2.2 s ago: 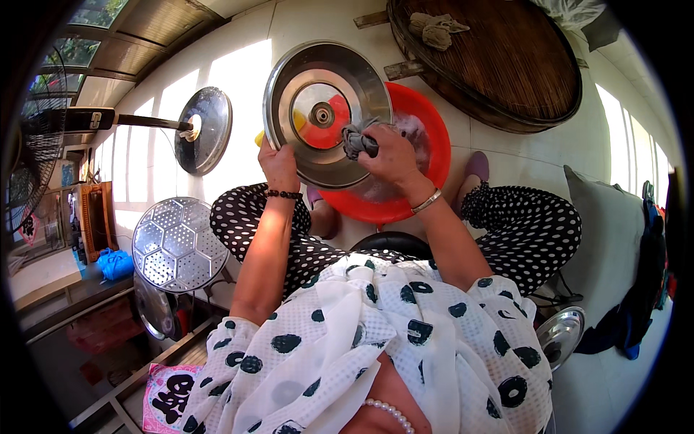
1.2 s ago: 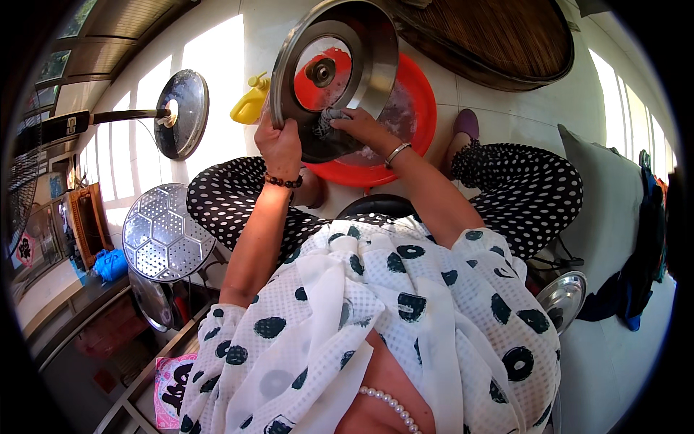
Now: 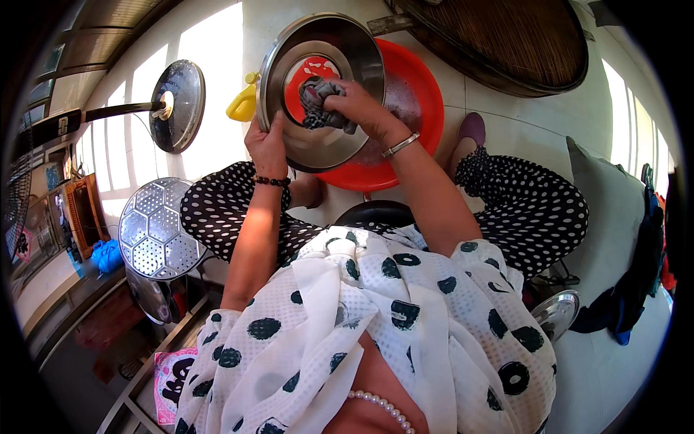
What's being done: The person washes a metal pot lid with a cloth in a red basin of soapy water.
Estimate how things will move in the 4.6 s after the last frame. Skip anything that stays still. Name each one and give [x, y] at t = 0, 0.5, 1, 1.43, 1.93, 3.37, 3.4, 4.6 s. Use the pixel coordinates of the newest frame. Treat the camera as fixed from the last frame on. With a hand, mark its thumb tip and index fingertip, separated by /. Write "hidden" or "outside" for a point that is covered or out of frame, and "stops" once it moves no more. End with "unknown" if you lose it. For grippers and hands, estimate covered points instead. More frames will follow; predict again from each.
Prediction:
steel pot lid with glass center: [319, 89] [326, 87] [356, 120] [343, 126] [304, 116] [330, 108] [329, 107] [293, 94]
gray dishcloth: [322, 103] [357, 120] [371, 116] [382, 114] [394, 112] [399, 62] [402, 67] [351, 118]
left hand: [279, 111]/[276, 103] [278, 123]/[270, 99] [328, 147]/[344, 134] [275, 133]/[284, 119] [246, 109]/[258, 104] [277, 102]/[289, 104] [276, 101]/[287, 103] [249, 95]/[256, 97]
right hand: [327, 105]/[317, 100] [359, 139]/[357, 123] [429, 99]/[416, 96] [413, 134]/[403, 130] [389, 140]/[381, 125] [396, 61]/[395, 62] [399, 67]/[400, 68] [358, 143]/[356, 114]

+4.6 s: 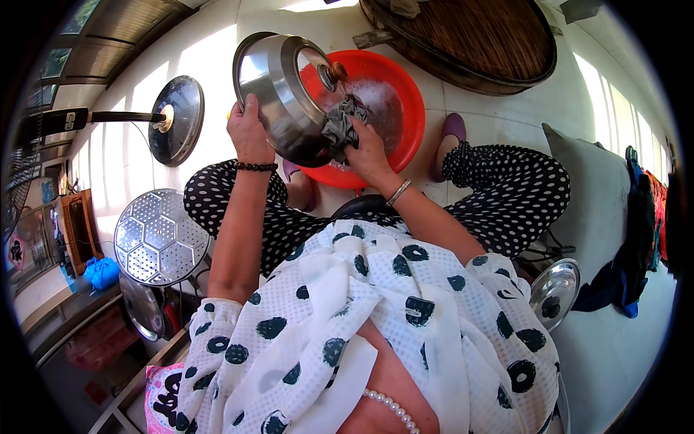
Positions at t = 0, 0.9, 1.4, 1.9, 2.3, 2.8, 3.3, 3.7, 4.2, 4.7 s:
steel pot lid with glass center: [291, 98] [287, 122] [287, 115] [277, 106] [298, 121] [307, 122] [307, 112] [304, 110] [310, 106] [321, 105]
gray dishcloth: [344, 122] [370, 150] [306, 112] [329, 130] [342, 103] [365, 129] [386, 123] [395, 119] [371, 93] [355, 70]
left hand: [251, 98]/[257, 100] [229, 121]/[239, 120] [253, 111]/[258, 112] [233, 105]/[240, 104] [252, 110]/[260, 109] [260, 112]/[267, 110] [237, 112]/[247, 110] [241, 107]/[249, 108] [244, 103]/[252, 103] [243, 106]/[261, 96]
right hand: [351, 145]/[348, 117] [374, 145]/[367, 140] [316, 109]/[311, 96] [332, 121]/[333, 114] [343, 96]/[341, 93] [365, 91]/[367, 104] [387, 94]/[378, 98] [391, 104]/[391, 97] [350, 96]/[359, 67] [332, 80]/[330, 57]

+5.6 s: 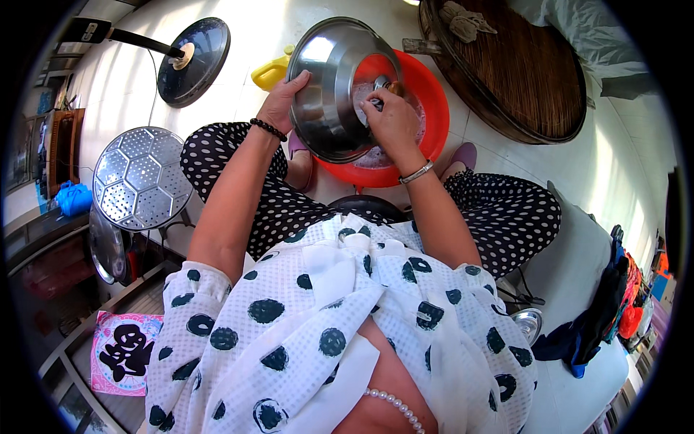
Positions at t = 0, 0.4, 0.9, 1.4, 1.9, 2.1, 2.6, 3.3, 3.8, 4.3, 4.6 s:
steel pot lid with glass center: [343, 90] [341, 109] [341, 104] [343, 104] [346, 105] [347, 104] [349, 107] stops
gray dishcloth: [375, 104] [365, 125] [358, 121] [357, 118] [360, 115] [362, 113] [368, 107] [364, 111] [360, 130] [362, 130] [366, 135]
left hand: [305, 73]/[315, 73] [318, 90]/[318, 83] [295, 87]/[299, 84] [296, 87]/[302, 88] [301, 90]/[306, 86] [302, 90]/[306, 84] [304, 94]/[310, 92] [305, 83]/[304, 83] [307, 86]/[309, 90] stops
right hand: [363, 104]/[370, 105] [356, 126]/[361, 127] [350, 121]/[354, 123] [348, 113]/[353, 112] [350, 112]/[355, 111] [352, 108]/[358, 109] [355, 101]/[362, 102] [350, 111]/[358, 110] [355, 105]/[361, 105] [358, 101]/[364, 102] [355, 108]/[362, 107]

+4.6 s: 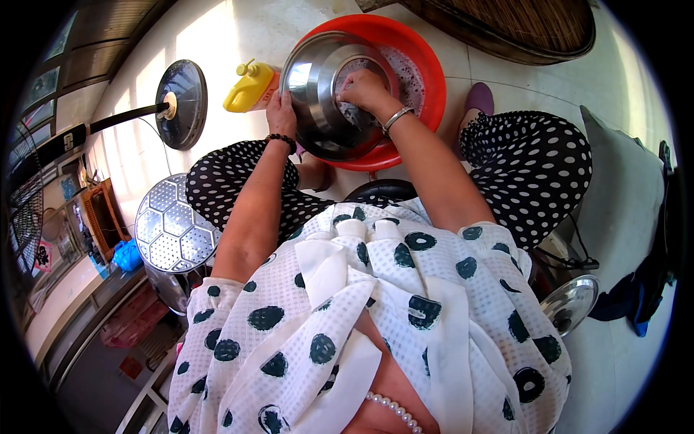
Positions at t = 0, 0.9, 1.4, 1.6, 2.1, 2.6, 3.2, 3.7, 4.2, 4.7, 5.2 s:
steel pot lid with glass center: [336, 95] [339, 94] [340, 96] [342, 95] [341, 95] [343, 92] [340, 95] [337, 94] [345, 108] [343, 105] [339, 102]
gray dishcloth: [359, 114] [369, 105] [356, 80] [371, 113] [384, 111] [372, 103] [388, 100] [381, 96] [386, 79] [351, 58] [363, 59]
right hand: [336, 93]/[344, 88] [340, 102]/[343, 89] [348, 85]/[350, 79] [342, 108]/[344, 103] [347, 119]/[343, 113] [344, 89]/[347, 83] [338, 87]/[333, 71] [340, 109]/[333, 89] [386, 80]/[381, 73] [355, 59]/[347, 50] [365, 57]/[354, 51]

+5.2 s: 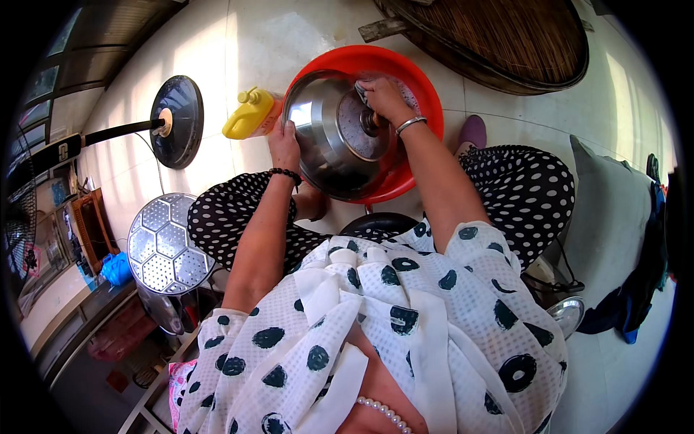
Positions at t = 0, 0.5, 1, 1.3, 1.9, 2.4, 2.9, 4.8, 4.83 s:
steel pot lid with glass center: [338, 133] [324, 122] [329, 120] [333, 104] [285, 92] [341, 81] [341, 81] [302, 80] [306, 77]
gray dishcloth: [362, 92] [392, 99] [344, 146] [372, 85] [363, 125] hidden hidden [333, 109] [323, 103]
left hand: [290, 123]/[292, 113] [275, 121]/[277, 117] [279, 122]/[288, 128] [288, 116]/[291, 125] [223, 119]/[244, 120] [265, 114]/[278, 105] [304, 102]/[318, 90] [271, 72]/[286, 86] [271, 71]/[288, 85]
right hand: [365, 90]/[355, 83] [404, 117]/[396, 99] [343, 151]/[341, 141] [369, 88]/[366, 73] [374, 117]/[383, 96] [414, 83]/[395, 79] [379, 104]/[375, 104] [340, 133]/[338, 98] [330, 128]/[329, 94]

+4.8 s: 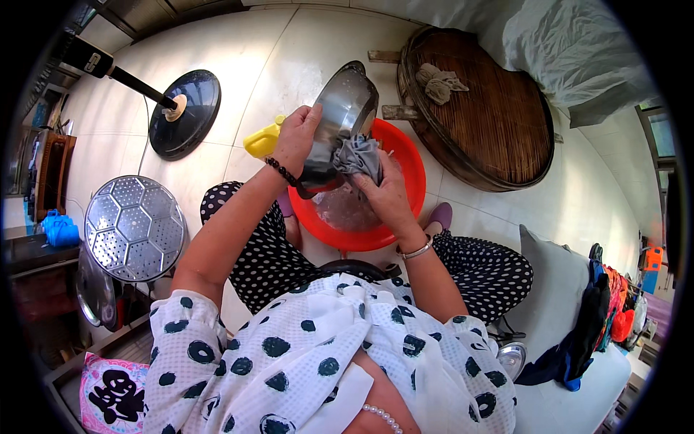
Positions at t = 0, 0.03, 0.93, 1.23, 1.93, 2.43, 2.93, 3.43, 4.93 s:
steel pot lid with glass center: [337, 125] [341, 124] [356, 126] [345, 118] [355, 121] [360, 127] [349, 155] [346, 156] [340, 154]
gray dishcloth: [357, 157] [351, 150] [407, 119] [370, 94] [414, 123] [434, 130] [414, 113] [399, 159] [379, 145]
left hand: [317, 107]/[320, 124] [318, 106]/[322, 124] [315, 105]/[322, 113] [305, 97]/[315, 103] [295, 98]/[304, 106] [294, 100]/[302, 108] [319, 119]/[327, 124] [338, 122]/[342, 127] [339, 118]/[345, 121]
right hand: [357, 178]/[362, 150] [350, 172]/[357, 145] [416, 100]/[409, 103] [354, 106]/[374, 91] [431, 90]/[428, 99] [436, 93]/[429, 91] [408, 98]/[411, 86] [390, 109]/[380, 91] [376, 116]/[369, 91]

